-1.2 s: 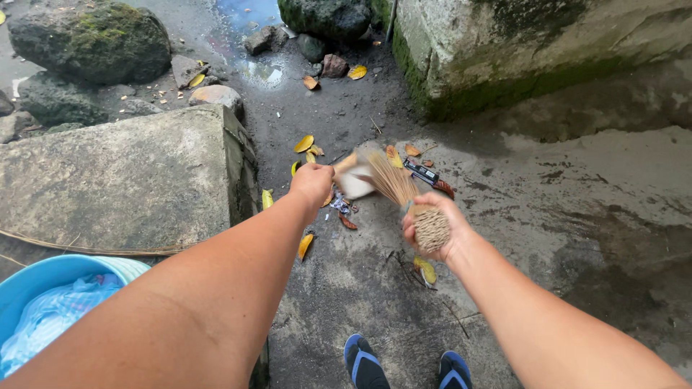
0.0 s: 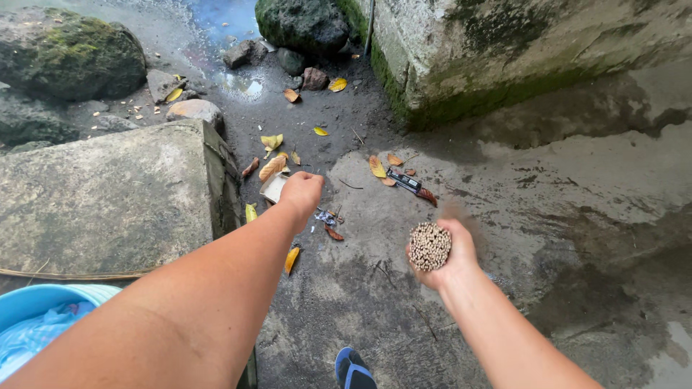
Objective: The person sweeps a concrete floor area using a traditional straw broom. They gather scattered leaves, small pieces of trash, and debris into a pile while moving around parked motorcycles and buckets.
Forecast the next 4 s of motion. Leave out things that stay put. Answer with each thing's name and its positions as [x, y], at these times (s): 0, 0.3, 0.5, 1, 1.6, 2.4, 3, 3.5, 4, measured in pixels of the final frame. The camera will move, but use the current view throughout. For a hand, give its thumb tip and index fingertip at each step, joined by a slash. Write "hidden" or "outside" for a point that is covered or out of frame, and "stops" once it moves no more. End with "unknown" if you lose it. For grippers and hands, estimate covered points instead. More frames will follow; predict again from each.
straw broom: [435, 240] [425, 264] [392, 230] [514, 208] [486, 126] [456, 109] [375, 97] [396, 124] [444, 190]
black and silver wrapper: [403, 180] [403, 180] [403, 180] [403, 180] [345, 113] [271, 115] stops
left hand: [322, 181]/[320, 183] [317, 187]/[317, 189] [324, 182]/[323, 185] [350, 161]/[349, 165] [396, 117]/[393, 123] [368, 106]/[366, 112] [307, 114]/[310, 122] [330, 142]/[337, 148] [328, 180]/[334, 185]
right hand: [438, 222]/[426, 226] [428, 240]/[411, 230] [403, 202]/[388, 200] [514, 180]/[506, 186] [512, 113]/[498, 127] [465, 104]/[461, 116] [398, 99]/[393, 115] [438, 128]/[433, 125] [474, 148]/[458, 136]

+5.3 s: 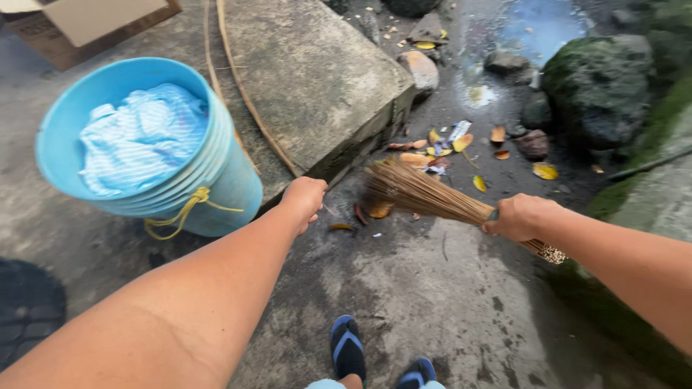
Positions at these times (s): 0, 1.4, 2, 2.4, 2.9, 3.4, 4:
straw broom: [460, 207] [520, 173] [467, 176] [530, 99] [542, 152] [554, 96] [548, 123]
left hand: [321, 186]/[322, 194] [408, 130]/[408, 139] [422, 113]/[424, 121] [413, 94]/[415, 102] [460, 49]/[450, 56] [515, 98]/[493, 118] [565, 97]/[576, 106]
right hand: [479, 232]/[500, 222] [573, 184]/[580, 170] [512, 180]/[520, 173] [562, 118]/[580, 109] [605, 147]/[608, 129] [578, 114]/[574, 140] [573, 97]/[563, 90]

